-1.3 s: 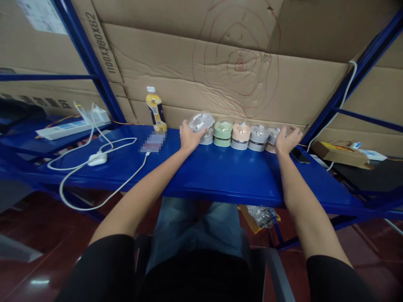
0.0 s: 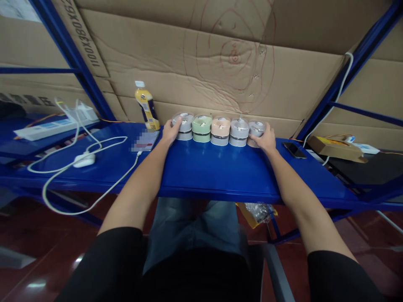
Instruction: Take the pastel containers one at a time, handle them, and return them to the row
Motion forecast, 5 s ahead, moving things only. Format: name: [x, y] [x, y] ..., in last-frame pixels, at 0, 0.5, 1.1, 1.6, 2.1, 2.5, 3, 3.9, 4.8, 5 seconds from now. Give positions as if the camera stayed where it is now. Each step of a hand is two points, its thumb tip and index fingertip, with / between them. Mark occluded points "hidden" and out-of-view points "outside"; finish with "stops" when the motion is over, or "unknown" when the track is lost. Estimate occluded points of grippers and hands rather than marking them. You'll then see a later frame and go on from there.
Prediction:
gray oval container: [256, 128] [273, 117] [211, 154] [214, 157] [203, 144] [198, 143] [214, 154] [213, 155] [272, 158] [276, 151]
right hand: [250, 135]/[264, 123] [266, 126]/[282, 114] [217, 169]/[211, 144] [222, 154]/[223, 137] [236, 153]/[237, 140] [235, 154]/[236, 140] [214, 161]/[210, 143] [212, 167]/[207, 147] [266, 165]/[279, 153] [267, 154]/[287, 149]

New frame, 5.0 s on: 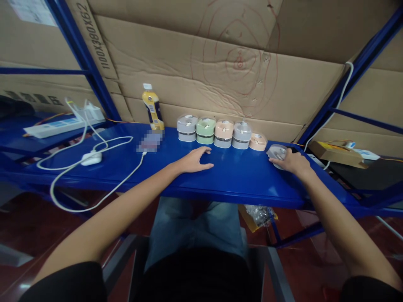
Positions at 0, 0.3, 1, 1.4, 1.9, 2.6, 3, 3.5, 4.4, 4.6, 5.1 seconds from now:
gray oval container: [278, 154] [273, 143] stops
peach oval container: [258, 142] [258, 142] [264, 157] [215, 158] [219, 160] [215, 155] [216, 156] [215, 156] [259, 147] [258, 143] [258, 143]
left hand: [214, 165]/[213, 151] [213, 166]/[213, 155] [214, 167]/[213, 156] [214, 174]/[214, 145] [216, 169]/[218, 159] [213, 164]/[209, 141] [216, 168]/[211, 140] [216, 167]/[212, 146] [211, 161]/[210, 151] [211, 161]/[210, 151] [211, 161]/[209, 154]
right hand: [269, 158]/[288, 153] [265, 149]/[279, 141] [256, 153]/[269, 151] [213, 166]/[217, 151] [229, 146]/[231, 137] [223, 156]/[223, 139] [213, 166]/[212, 147] [213, 165]/[211, 146] [263, 153]/[269, 148] [262, 146]/[265, 141] [240, 142]/[242, 129]

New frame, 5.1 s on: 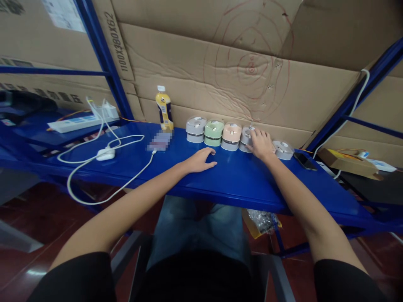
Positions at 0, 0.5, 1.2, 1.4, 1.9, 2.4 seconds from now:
gray oval container: [249, 134] [251, 125] [222, 155] [224, 157] [222, 152] [224, 158]
left hand: [217, 163]/[216, 156] [216, 151]/[216, 144] [219, 167]/[218, 144] [220, 171]/[219, 145] [218, 160]/[218, 156] [221, 168]/[219, 144]
right hand: [247, 145]/[250, 133] [255, 132]/[261, 119] [221, 166]/[221, 145] [222, 165]/[223, 146] [243, 149]/[245, 141] [231, 159]/[231, 141]

